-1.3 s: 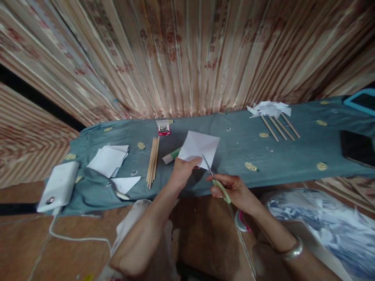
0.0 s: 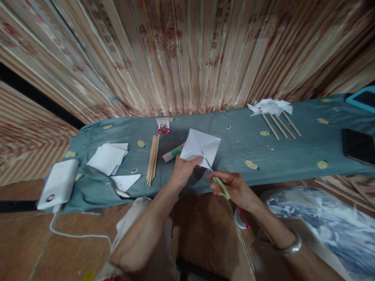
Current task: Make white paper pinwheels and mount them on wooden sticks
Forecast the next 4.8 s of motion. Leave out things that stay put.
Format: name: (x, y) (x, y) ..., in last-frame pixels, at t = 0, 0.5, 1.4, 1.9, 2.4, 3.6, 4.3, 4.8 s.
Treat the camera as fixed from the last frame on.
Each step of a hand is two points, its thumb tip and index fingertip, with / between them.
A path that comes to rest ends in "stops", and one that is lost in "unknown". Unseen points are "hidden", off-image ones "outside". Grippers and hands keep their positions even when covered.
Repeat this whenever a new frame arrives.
white creased paper square: (200, 147) (200, 147) (220, 169) (224, 157) (229, 142) (198, 142) stops
green-handled scissors: (216, 178) (214, 179) (242, 152) (250, 142) (259, 139) (218, 177) stops
left hand: (204, 158)/(200, 155) (203, 154)/(200, 154) (218, 172)/(215, 171) (216, 167)/(213, 170) (213, 157)/(213, 156) (196, 142)/(195, 145) stops
right hand: (209, 187)/(207, 181) (207, 188)/(206, 183) (229, 162)/(231, 152) (233, 149)/(238, 142) (243, 140)/(250, 139) (213, 184)/(209, 182) stops

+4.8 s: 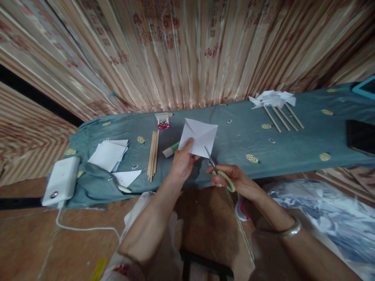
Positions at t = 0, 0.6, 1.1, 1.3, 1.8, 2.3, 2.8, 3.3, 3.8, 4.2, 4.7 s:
white creased paper square: (199, 137) (199, 138) (198, 137) (199, 138) (201, 139) (203, 141) (203, 142) (202, 141) (201, 141) (194, 139) (209, 154)
green-handled scissors: (217, 170) (216, 170) (216, 170) (215, 170) (216, 169) (216, 169) (216, 168) (216, 169) (216, 168) (223, 169) (240, 150)
left hand: (196, 137)/(195, 140) (196, 139)/(194, 139) (194, 138)/(193, 138) (196, 139)/(194, 140) (199, 140)/(197, 141) (201, 141)/(199, 145) (201, 142)/(199, 145) (201, 140)/(198, 146) (200, 141)/(198, 145) (192, 139)/(189, 139) (209, 152)/(206, 151)
right hand: (212, 180)/(208, 177) (212, 181)/(207, 177) (211, 181)/(208, 175) (210, 180)/(208, 175) (210, 178)/(208, 174) (210, 178)/(208, 174) (209, 179)/(207, 173) (209, 179)/(208, 174) (208, 179)/(208, 175) (217, 179)/(216, 178) (227, 158)/(228, 152)

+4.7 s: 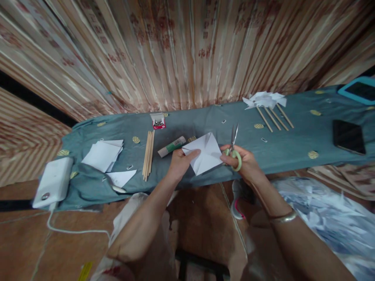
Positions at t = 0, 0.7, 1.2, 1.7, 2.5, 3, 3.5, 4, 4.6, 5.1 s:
white creased paper square: (203, 153) (218, 153) (208, 146) (191, 137) (196, 139) stops
green-handled scissors: (233, 149) (239, 145) (231, 145) (210, 171) stops
left hand: (202, 151)/(200, 151) (207, 150)/(213, 153) (207, 147)/(205, 148) (189, 138)/(188, 140) (193, 141)/(193, 143) stops
right hand: (220, 157)/(222, 151) (223, 149)/(228, 145) (218, 146)/(221, 146) (205, 179)/(204, 179) (205, 179)/(205, 179) (204, 182)/(205, 178) (204, 180)/(205, 176) stops

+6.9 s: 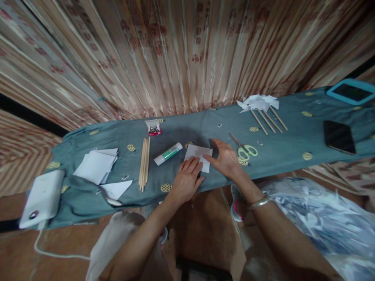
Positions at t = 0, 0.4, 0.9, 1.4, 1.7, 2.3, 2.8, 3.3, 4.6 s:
green and white glue stick: (168, 154) (168, 154) (168, 154) (170, 154) (170, 151) (206, 154) (215, 149) (222, 146) (221, 150)
white glue stick cap: (158, 160) (158, 160) (158, 160) (160, 161) (160, 159) (184, 170) (172, 159) hidden (171, 156)
left hand: (204, 178)/(203, 164) (201, 181)/(201, 166) (187, 186)/(189, 172) (165, 162)/(163, 152) (166, 158)/(165, 153) (191, 168)/(194, 170) (175, 161)/(175, 150) (178, 161)/(183, 148) (211, 185)/(212, 170)
right hand: (206, 154)/(212, 139) (210, 150)/(208, 140) (215, 148)/(209, 141) (211, 144)/(210, 138) (210, 144)/(208, 139) (203, 154)/(201, 157) (212, 149)/(210, 149) (219, 145)/(220, 147) (210, 156)/(215, 153)

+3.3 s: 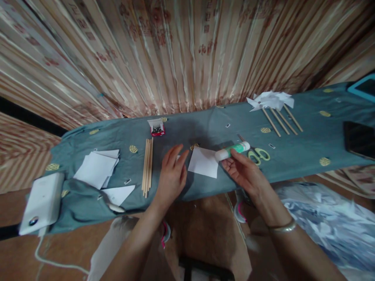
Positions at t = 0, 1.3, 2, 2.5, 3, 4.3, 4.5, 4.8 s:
green and white glue stick: (233, 151) (231, 154) (226, 154) (224, 153) (220, 154) (221, 160) stops
left hand: (184, 166)/(190, 152) (219, 191)/(220, 175) (221, 189)/(222, 171) (221, 189)/(221, 171) stops
right hand: (231, 151)/(231, 152) (219, 161)/(224, 157) (216, 161)/(221, 159) (215, 160)/(219, 158) (213, 161)/(218, 159) (214, 166)/(218, 161) (215, 167)/(219, 162) (217, 168)/(220, 163)

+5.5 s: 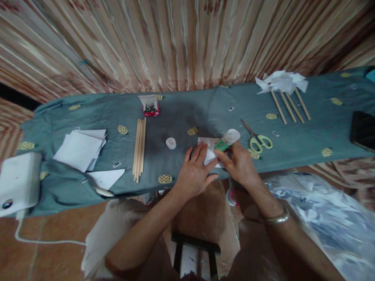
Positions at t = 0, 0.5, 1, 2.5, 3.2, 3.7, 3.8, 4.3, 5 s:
green and white glue stick: (225, 142) (223, 139) (221, 139) (220, 144) (224, 143) (221, 140) (221, 139) (218, 141) (220, 144)

